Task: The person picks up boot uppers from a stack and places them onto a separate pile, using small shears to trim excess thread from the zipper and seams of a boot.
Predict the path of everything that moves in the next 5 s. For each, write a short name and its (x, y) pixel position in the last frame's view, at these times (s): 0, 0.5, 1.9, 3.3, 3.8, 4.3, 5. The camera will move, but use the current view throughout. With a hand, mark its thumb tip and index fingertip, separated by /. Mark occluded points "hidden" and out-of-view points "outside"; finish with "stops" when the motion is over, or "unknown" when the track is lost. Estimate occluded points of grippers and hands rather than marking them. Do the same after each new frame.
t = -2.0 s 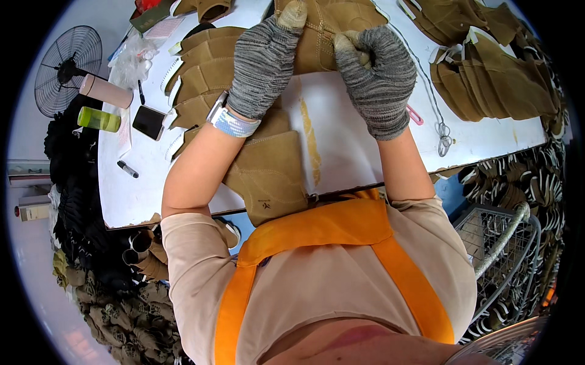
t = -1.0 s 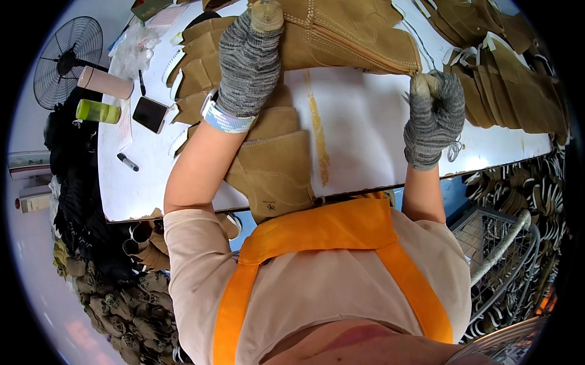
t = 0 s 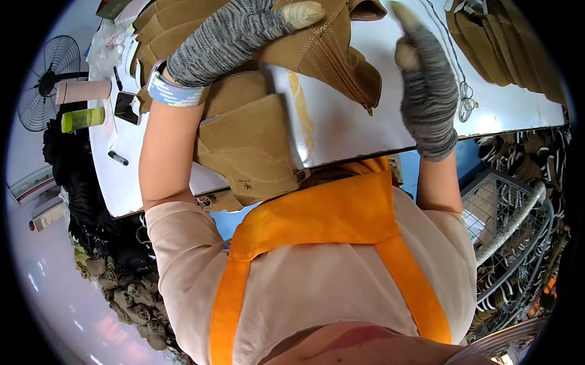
brown suede boot upper: (320, 46) (316, 56) (320, 54) (318, 55) (320, 56) (343, 12) (335, 7)
small pink thread shears: hidden (345, 46) (348, 50) (352, 54) (358, 57) (380, 83) (369, 89)
left hand: (314, 5)/(311, 15) outside/(320, 10) (320, 3)/(323, 13) (318, 1)/(321, 13) outside/(328, 10) (295, 17)/(315, 4) (301, 51)/(336, 39)
right hand: (391, 49)/(387, 24) (356, 51)/(337, 8) (366, 47)/(355, 29) (362, 62)/(357, 32) (363, 64)/(360, 30) (372, 64)/(352, 54) (358, 77)/(344, 58)

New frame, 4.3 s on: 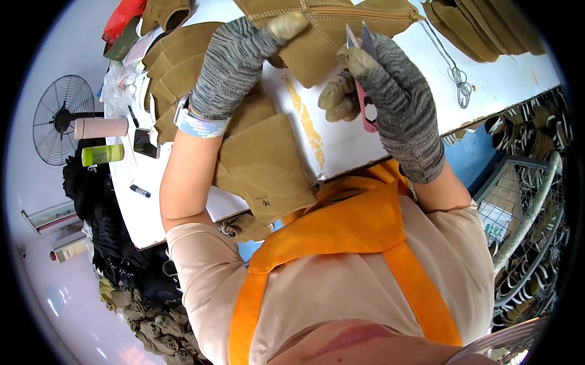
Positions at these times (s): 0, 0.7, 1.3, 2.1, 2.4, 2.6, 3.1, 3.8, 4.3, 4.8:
brown suede boot upper: (324, 26) (317, 22) (319, 29) (318, 45) (323, 64) (329, 65) (328, 85) (324, 82) stops
small pink thread shears: (363, 78) (357, 89) (358, 92) (368, 70) (389, 57) (384, 60) (371, 68) (372, 58) (374, 63) (378, 63)
left hand: (284, 37)/(299, 23) (297, 68)/(324, 51) (305, 72)/(331, 59) (319, 67)/(325, 55) (306, 76)/(323, 63) (314, 67)/(323, 51) (296, 39)/(307, 37) (286, 32)/(294, 27) (296, 27)/(307, 28) (291, 35)/(301, 35)
right hand: (355, 64)/(338, 60) (349, 81)/(334, 67) (344, 90)/(336, 74) (360, 64)/(359, 49) (363, 66)/(363, 38) (373, 74)/(367, 44) (368, 87)/(360, 49) (370, 74)/(360, 34) (378, 76)/(364, 48) (374, 76)/(374, 47)

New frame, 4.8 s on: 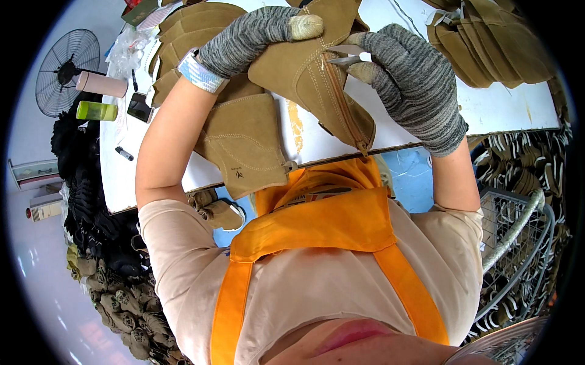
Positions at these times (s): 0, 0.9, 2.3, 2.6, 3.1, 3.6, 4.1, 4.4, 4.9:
brown suede boot upper: (313, 71) (311, 76) (315, 80) (316, 85) (315, 86) (313, 82) stops
small pink thread shears: (362, 57) (352, 62) (352, 58) (351, 65) (358, 60) (356, 68) (354, 68) (354, 68) (345, 68)
left hand: (294, 25)/(304, 29) (298, 29)/(305, 38) (315, 37)/(324, 45) (316, 45)/(327, 47) (314, 46)/(326, 50) (313, 39)/(324, 47) (309, 43)/(319, 46) (314, 41)/(322, 45) (314, 41)/(324, 48)
right hand: (356, 68)/(360, 44) (345, 73)/(348, 50) (353, 70)/(354, 46) (358, 72)/(352, 50) (353, 78)/(347, 42) (351, 81)/(346, 51) (358, 77)/(354, 53) stops

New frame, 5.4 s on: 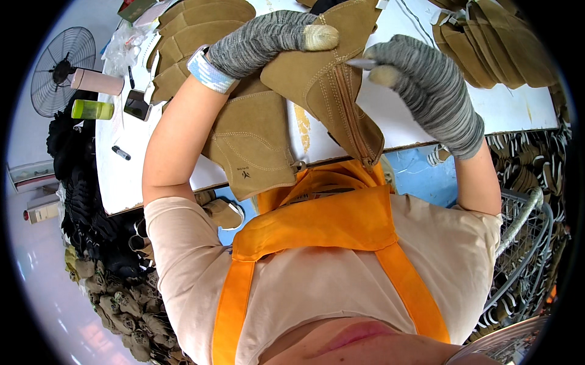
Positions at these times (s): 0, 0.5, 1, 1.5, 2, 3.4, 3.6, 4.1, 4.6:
brown suede boot upper: (324, 78) (327, 39) (370, 12) outside outside outside outside outside outside
left hand: (321, 39)/(331, 43) outside outside (362, 50)/(350, 9) outside outside outside (187, 12)/(194, 1) (173, 15)/(179, 24)
right hand: (379, 77)/(369, 53) (392, 86)/(393, 66) (412, 58)/(395, 25) (416, 15)/outside (325, 5)/outside outside outside unknown

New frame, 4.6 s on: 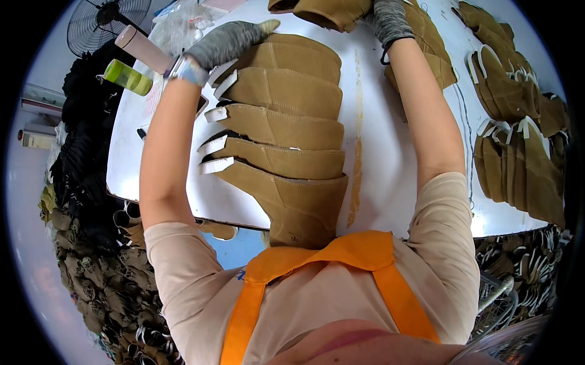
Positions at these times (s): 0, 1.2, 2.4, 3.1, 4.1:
brown suede boot upper: (334, 11) (298, 24) (291, 30) (303, 40) (318, 43)
left hand: (270, 30)/(267, 39) (262, 33)/(255, 23) (271, 30)/(281, 29) (277, 15)/(271, 16) (292, 26)/(271, 44)
right hand: outside (325, 31)/(324, 25) (301, 30)/(292, 24) (337, 41)/(334, 43) (300, 4)/(307, 5)

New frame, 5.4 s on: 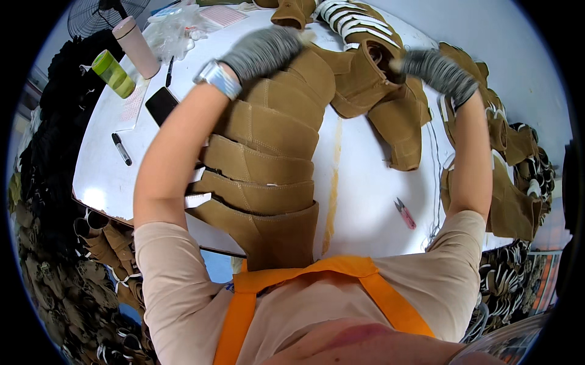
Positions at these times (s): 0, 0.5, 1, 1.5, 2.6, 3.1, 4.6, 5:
brown suede boot upper: (292, 13) (286, 20) outside (454, 84) (466, 154) (456, 149) (460, 140) (482, 131)
left hand: (319, 47)/(300, 48) (321, 72)/(315, 72) (329, 68)/(307, 58) (428, 72)/(421, 38) (416, 191)/(439, 154) (405, 167)/(407, 154) (428, 133)/(415, 107) (403, 81)/(385, 90)
right hand: (392, 69)/(399, 65) (301, 13)/(309, 12) outside (438, 121)/(445, 98) (444, 183)/(427, 147) (441, 182)/(418, 153) (486, 154)/(485, 155) (442, 145)/(469, 141)

